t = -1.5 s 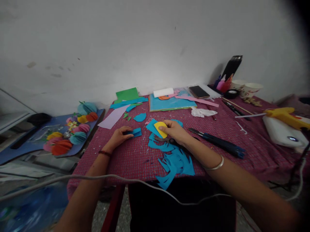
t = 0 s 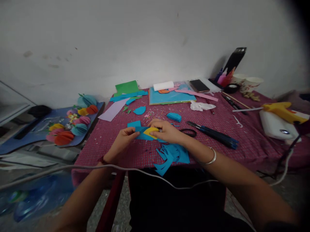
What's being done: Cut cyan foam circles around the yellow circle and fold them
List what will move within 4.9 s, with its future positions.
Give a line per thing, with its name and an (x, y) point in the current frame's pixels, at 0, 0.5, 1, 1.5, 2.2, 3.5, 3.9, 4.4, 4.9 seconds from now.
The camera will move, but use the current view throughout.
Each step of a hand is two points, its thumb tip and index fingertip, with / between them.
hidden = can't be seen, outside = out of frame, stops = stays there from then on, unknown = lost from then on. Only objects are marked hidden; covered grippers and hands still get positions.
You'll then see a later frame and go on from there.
yellow semicircle template: (151, 132) (144, 137) (145, 136) (145, 135) (143, 132) (134, 142) (138, 140) stops
larger folded cyan foam piece: (144, 133) (135, 140) (138, 142) (138, 141) (137, 138) (131, 140) (136, 136) stops
left hand: (140, 134)/(140, 134) (132, 143)/(131, 143) (134, 144)/(134, 144) (135, 143)/(135, 143) (135, 142)/(136, 140) (134, 142)/(133, 144) (133, 142)/(131, 145) (133, 142)/(132, 144) (131, 142)/(130, 141)
right hand: (151, 133)/(153, 135) (142, 139)/(142, 139) (143, 136)/(143, 134) (143, 134)/(144, 133) (144, 131)/(145, 133) (135, 142)/(134, 140) (147, 140)/(144, 138) (147, 140)/(146, 140) (147, 142)/(146, 141)

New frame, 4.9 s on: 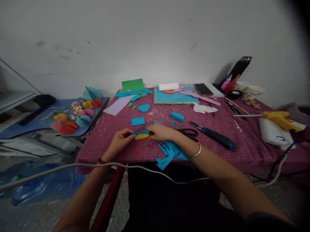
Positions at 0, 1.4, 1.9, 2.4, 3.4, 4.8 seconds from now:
yellow semicircle template: (142, 136) (143, 135) (142, 136) (140, 136) (140, 134) (142, 123)
larger folded cyan foam piece: (140, 132) (140, 132) (138, 132) (137, 133) (139, 131) (144, 119)
right hand: (150, 137)/(149, 137) (148, 130)/(147, 130) (145, 134)/(142, 131) (143, 134)/(144, 136) (145, 134)/(145, 134) (147, 128)/(152, 129)

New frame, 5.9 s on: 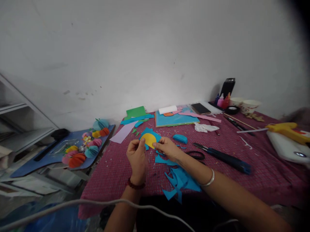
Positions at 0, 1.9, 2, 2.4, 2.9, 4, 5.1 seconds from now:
yellow semicircle template: (149, 140) (160, 131) (162, 131) (162, 132) (158, 141) (172, 149) (162, 144)
larger folded cyan foam piece: (150, 134) (157, 123) (158, 123) (159, 124) (156, 134) (171, 141) (162, 138)
black scissors: (192, 155) (181, 154) (180, 153) (179, 154) (177, 156) (190, 160) (190, 160)
left hand: (144, 139)/(141, 144) (164, 128)/(166, 130) (167, 129)/(169, 132) (164, 129)/(163, 132) (163, 141)/(159, 143) (179, 148)/(178, 154) (166, 144)/(164, 145)
right hand: (152, 143)/(158, 149) (191, 172)/(178, 147) (191, 171)/(176, 147) (185, 167)/(176, 145) (187, 164)/(178, 151) (180, 145)/(181, 148) (186, 148)/(183, 142)

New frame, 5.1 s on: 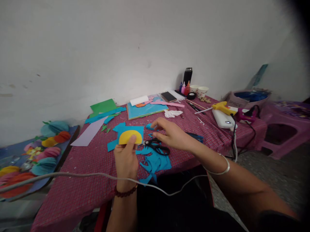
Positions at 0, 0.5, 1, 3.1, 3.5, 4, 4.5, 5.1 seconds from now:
yellow semicircle template: (130, 137) (121, 139) (111, 140) (120, 134) (120, 134) stops
larger folded cyan foam piece: (130, 131) (119, 132) (108, 134) (115, 127) (116, 128) stops
black scissors: (155, 144) (151, 144) (151, 143) (142, 147) stops
right hand: (155, 135)/(152, 130) (164, 148)/(155, 141) (163, 146)/(157, 144) (147, 160)/(136, 144) (148, 160)/(136, 143) (146, 159)/(137, 144) stops

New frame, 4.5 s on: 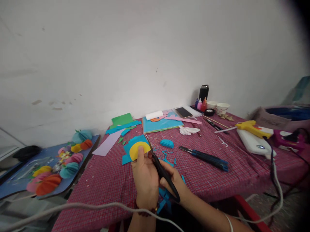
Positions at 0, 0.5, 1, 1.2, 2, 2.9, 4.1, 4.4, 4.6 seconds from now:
larger folded cyan foam piece: (136, 143) (136, 142) (137, 142) (139, 143) (142, 144) (141, 143) (140, 142) (141, 143) (145, 145)
right hand: (160, 180)/(152, 162) (161, 180)/(154, 162) (165, 182)/(154, 164) (167, 182)/(155, 164) (166, 181)/(156, 164) (165, 181)/(156, 163) (168, 179)/(158, 165) (169, 180)/(158, 165) (169, 178)/(158, 162)

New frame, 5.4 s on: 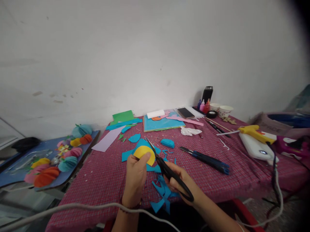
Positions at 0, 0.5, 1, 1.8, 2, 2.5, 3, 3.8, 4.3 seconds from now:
yellow semicircle template: (145, 154) (142, 151) (138, 151) (144, 158) (145, 160) (141, 162) (140, 163) (145, 168) (146, 170)
larger folded cyan foam piece: (147, 146) (144, 143) (140, 142) (147, 149) (147, 151) (143, 152) (141, 154) (150, 161) (151, 162)
left hand: (150, 153)/(148, 158) (148, 151)/(146, 151) (145, 150)/(142, 149) (151, 159)/(149, 159) (151, 162)/(150, 162) (147, 164)/(146, 164) (145, 166)/(145, 166) (149, 174)/(148, 172) (151, 175)/(151, 174)
right hand: (172, 181)/(159, 166) (168, 179)/(157, 161) (166, 179)/(155, 163) (168, 181)/(157, 166) (168, 181)/(157, 166) (167, 182)/(155, 169) (168, 183)/(156, 168) (174, 182)/(161, 169) (174, 182)/(162, 169)

